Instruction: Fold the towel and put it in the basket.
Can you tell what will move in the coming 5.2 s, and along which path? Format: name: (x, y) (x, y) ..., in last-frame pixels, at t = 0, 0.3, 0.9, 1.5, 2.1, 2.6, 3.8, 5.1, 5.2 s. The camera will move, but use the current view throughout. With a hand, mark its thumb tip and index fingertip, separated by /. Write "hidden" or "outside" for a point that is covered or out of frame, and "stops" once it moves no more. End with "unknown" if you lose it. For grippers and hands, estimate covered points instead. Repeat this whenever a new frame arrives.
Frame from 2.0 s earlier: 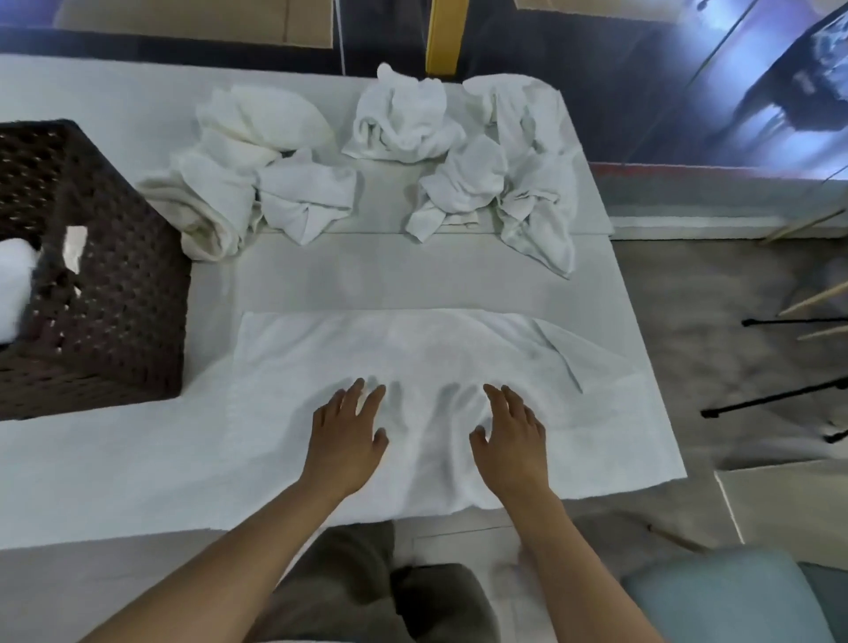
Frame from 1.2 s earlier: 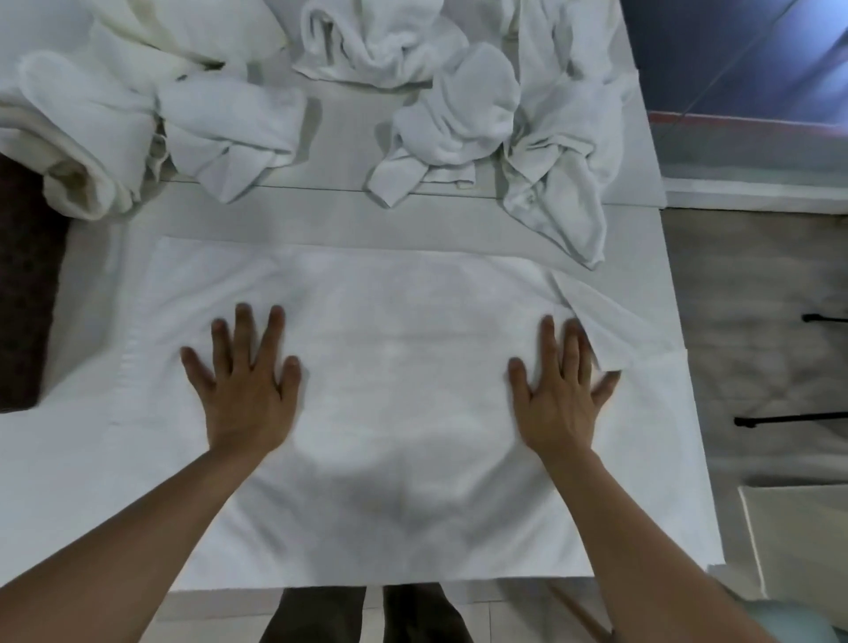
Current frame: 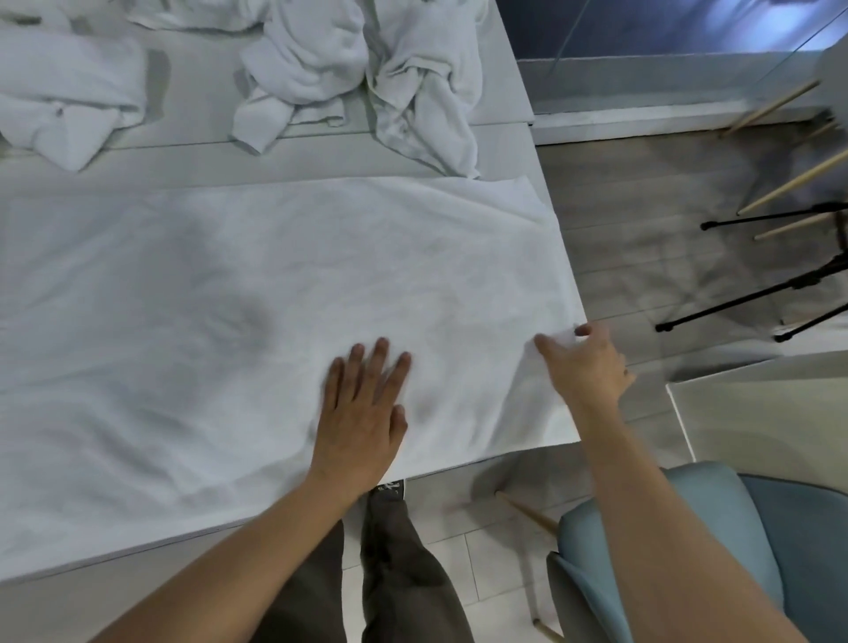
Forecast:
white towel: (272, 345) (284, 345) (248, 352) (242, 355) (177, 339) (47, 371) (148, 364) (122, 331) (137, 320)
left hand: (391, 408)/(399, 356) (403, 391)/(404, 365) (357, 380)/(363, 393) (395, 365)/(354, 326) (123, 424)/(137, 425) outside (3, 523)/outside outside outside
right hand: (540, 338)/(576, 335) (507, 320)/(523, 299) (455, 286)/(456, 234) (480, 219)/(482, 221) (202, 82)/(194, 48) outside (303, 425)/(336, 395) (309, 252)/(304, 268) (307, 235)/(302, 252)

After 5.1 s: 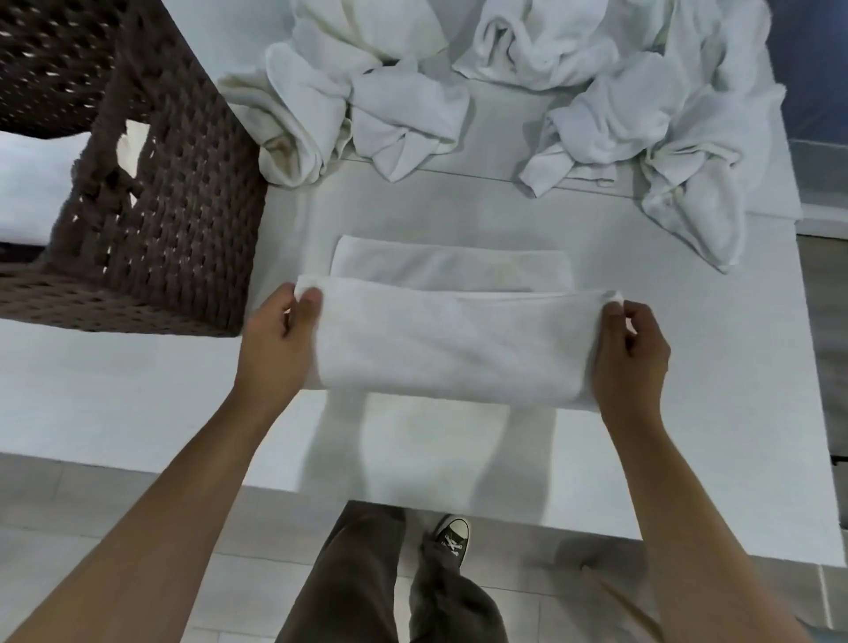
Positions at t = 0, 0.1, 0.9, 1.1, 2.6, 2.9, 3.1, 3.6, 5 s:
white towel: (454, 331) (455, 319) (444, 294) (442, 301) (461, 414) (434, 396) (437, 398) (438, 399) (33, 523)
left hand: (315, 291)/(303, 325) (326, 263)/(311, 299) (364, 258)/(358, 236) (428, 324)/(434, 284) (421, 485)/(433, 445) (395, 458)/(391, 425) (386, 433)/(382, 436) (367, 395)/(352, 451) outside
right hand: (618, 307)/(603, 319) (608, 289)/(594, 301) (567, 276)/(582, 280) (565, 277)/(582, 282) (529, 438)/(530, 373) (500, 415)/(492, 403) (493, 387)/(497, 384) (500, 384)/(515, 413) (324, 349)/(355, 337)

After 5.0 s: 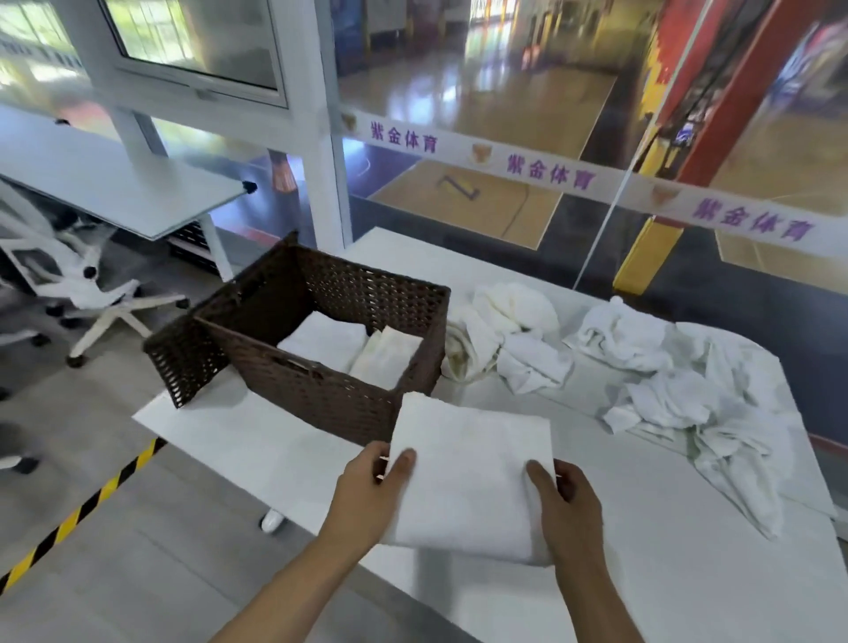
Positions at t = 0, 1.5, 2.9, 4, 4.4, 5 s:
white towel: (469, 477) (324, 331) (318, 339) stops
left hand: (409, 451)/(405, 469) (293, 310)/(289, 304) (322, 317)/(331, 314) (464, 421)/(473, 406) (524, 406)/(532, 393) (532, 378)/(541, 360)
right hand: (533, 465)/(543, 465) (349, 334)/(358, 337) (354, 328)/(364, 312) (517, 439)/(528, 412) (563, 431)/(571, 409) (573, 411)/(574, 396)

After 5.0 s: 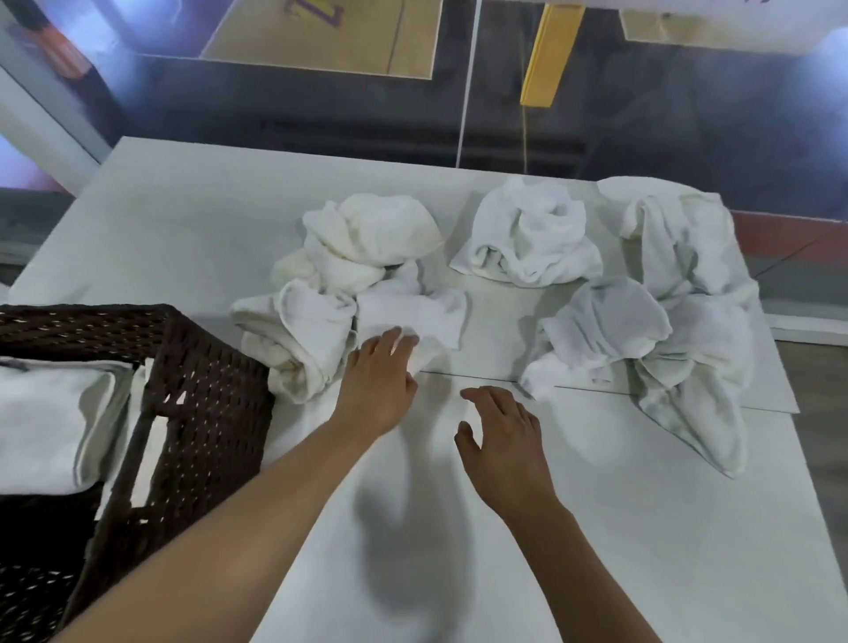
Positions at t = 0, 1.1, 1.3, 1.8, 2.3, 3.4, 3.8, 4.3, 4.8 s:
white towel: (411, 313) (439, 447) (430, 505) (430, 565) (440, 636) outside outside (595, 631) (553, 561)
left hand: (401, 378)/(410, 339) (427, 451)/(421, 466) (399, 456)/(391, 472) (308, 631)/(322, 615) outside/(391, 629) outside outside (318, 511)/(309, 489) (424, 612)/(411, 552)
right hand: (467, 429)/(465, 398) (492, 460)/(484, 435) (512, 448)/(501, 434) (581, 634)/(541, 592) outside outside outside outside outside/(694, 605)

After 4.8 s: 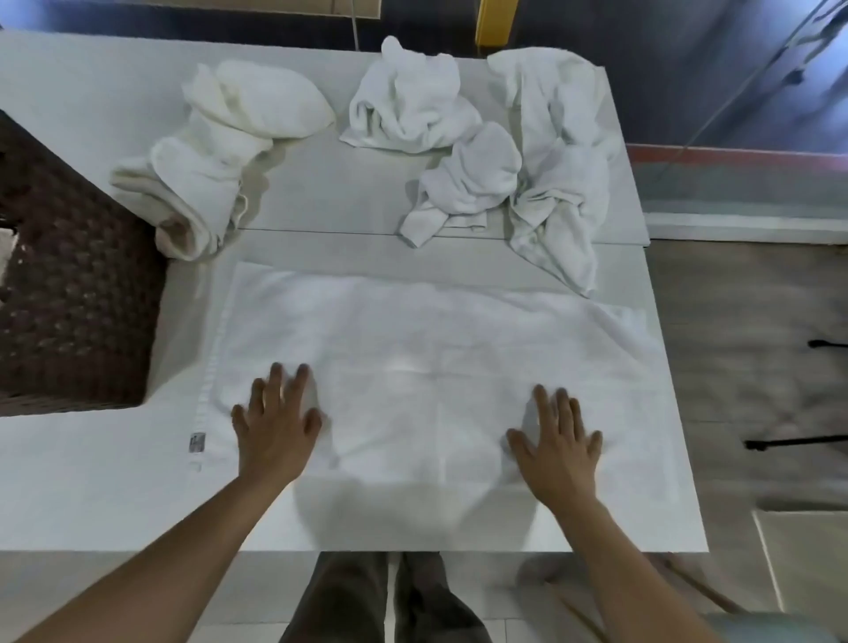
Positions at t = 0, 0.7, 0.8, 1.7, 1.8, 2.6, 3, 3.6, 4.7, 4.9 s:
white towel: (437, 382) (422, 400) (422, 398) (447, 398) (446, 396) (463, 402) (472, 412) (380, 416) (270, 373) (295, 375)
left hand: (316, 420)/(303, 375) (313, 428)/(300, 380) (334, 433)/(329, 386) (643, 542)/(643, 499) (643, 551)/(645, 501) (665, 490)/(651, 483) (609, 504)/(606, 522) (394, 488)/(418, 488) (157, 432)/(159, 433) (170, 436)/(171, 444)
right hand: (512, 432)/(543, 389) (562, 468)/(592, 430) (568, 478)/(593, 438) (668, 376)/(659, 355) (660, 368)/(658, 344) (673, 353)/(669, 353) (682, 342)/(674, 326) (515, 268)/(502, 241) (218, 266)/(220, 238) (273, 318)/(273, 297)

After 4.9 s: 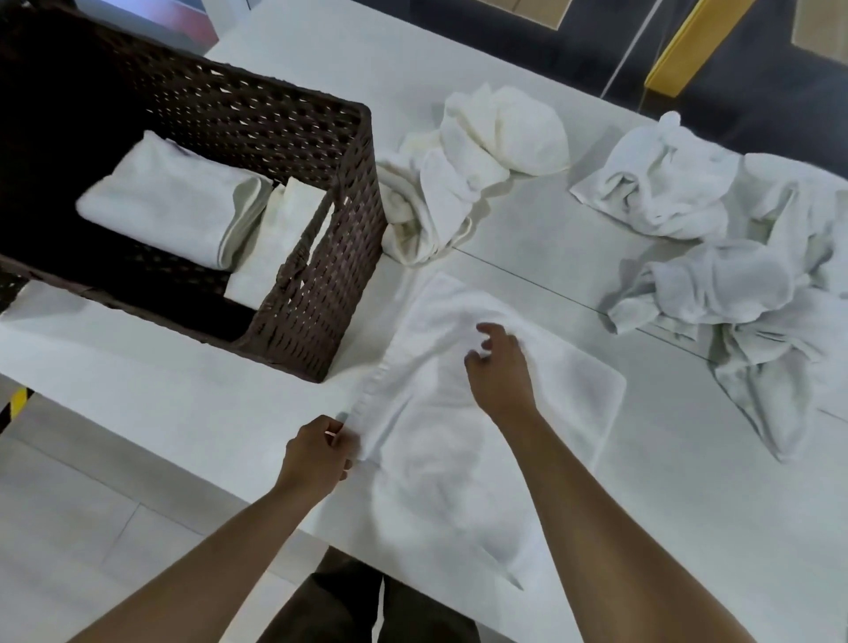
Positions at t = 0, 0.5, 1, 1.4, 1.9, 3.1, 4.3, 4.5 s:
white towel: (477, 424) (478, 415) (484, 414) (477, 443) (478, 448) (491, 478) (514, 443) (511, 430)
left hand: (350, 433)/(349, 441) (354, 421)/(352, 427) (348, 426)/(346, 427) (348, 452)/(338, 443) (351, 477)/(343, 458) (353, 527)/(386, 502) (415, 365)/(412, 361) (426, 372)/(411, 356)
right hand: (476, 361)/(480, 339) (469, 561)/(482, 527) (563, 586)/(549, 567) (538, 597)/(539, 590) (553, 566)/(567, 566) (570, 605)/(583, 590) (646, 483)/(631, 501) (639, 452)/(622, 466)

